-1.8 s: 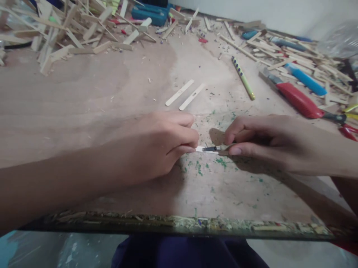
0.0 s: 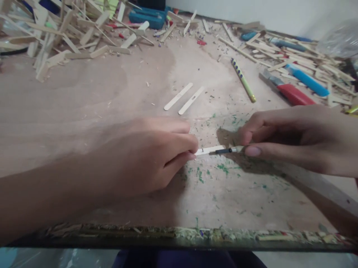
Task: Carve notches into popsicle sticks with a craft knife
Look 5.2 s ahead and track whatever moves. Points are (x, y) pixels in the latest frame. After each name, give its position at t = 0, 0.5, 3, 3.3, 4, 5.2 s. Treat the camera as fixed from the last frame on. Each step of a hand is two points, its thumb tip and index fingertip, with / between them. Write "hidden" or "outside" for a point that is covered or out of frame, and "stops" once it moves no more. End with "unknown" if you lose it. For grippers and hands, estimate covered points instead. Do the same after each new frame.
craft knife with pale handle: (238, 150) (238, 135) (225, 155) hidden hidden (228, 156)
notched wooden popsicle stick: (202, 151) (207, 163) (203, 159) stops
left hand: (189, 149)/(184, 162) (191, 154)/(208, 166) (183, 152)/(177, 170) (182, 153)/(178, 171) (182, 151)/(178, 170) (186, 156)/(188, 171)
right hand: (238, 156)/(243, 158) (237, 139)/(243, 143) (229, 161)/(214, 159) unknown

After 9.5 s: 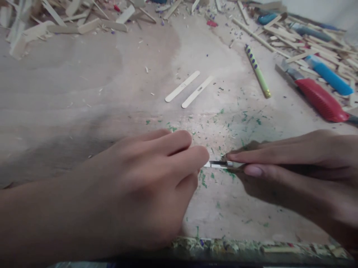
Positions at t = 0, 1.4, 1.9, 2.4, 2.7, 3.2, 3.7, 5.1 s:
notched wooden popsicle stick: (211, 165) (210, 164) (208, 163) (209, 164) (208, 164) (209, 163) (209, 163) (203, 166)
left hand: (190, 164)/(162, 201) (188, 170)/(176, 189) (189, 168)/(168, 190) (188, 165)/(170, 194) (183, 161)/(173, 188) (190, 165)/(179, 186) (190, 164)/(176, 189) (210, 185)/(220, 144)

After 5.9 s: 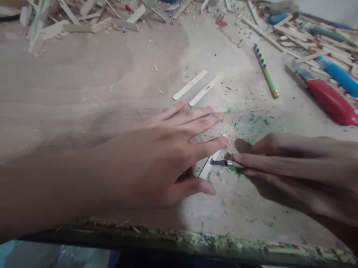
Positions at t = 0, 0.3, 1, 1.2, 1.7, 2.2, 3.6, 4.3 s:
craft knife with pale handle: (237, 165) (240, 164) (258, 154) (260, 148) (251, 149) (249, 151) (240, 174) (241, 173)
notched wooden popsicle stick: (209, 165) (211, 164) (212, 162) (210, 150) (210, 145) (209, 151) (213, 170) (212, 169)
left hand: (213, 184)/(223, 144) (214, 185)/(223, 144) (195, 158)/(184, 169) (194, 147)/(182, 161) (202, 147)/(185, 157) (195, 137)/(200, 149) (192, 153)/(183, 177) (194, 151)/(180, 181)
right hand: (261, 171)/(229, 165) (262, 168)/(229, 162) (266, 156)/(247, 153) (265, 153)/(250, 149) (265, 154)/(242, 153) (261, 156)/(240, 150) (276, 177)/(228, 162) (282, 179)/(234, 167)

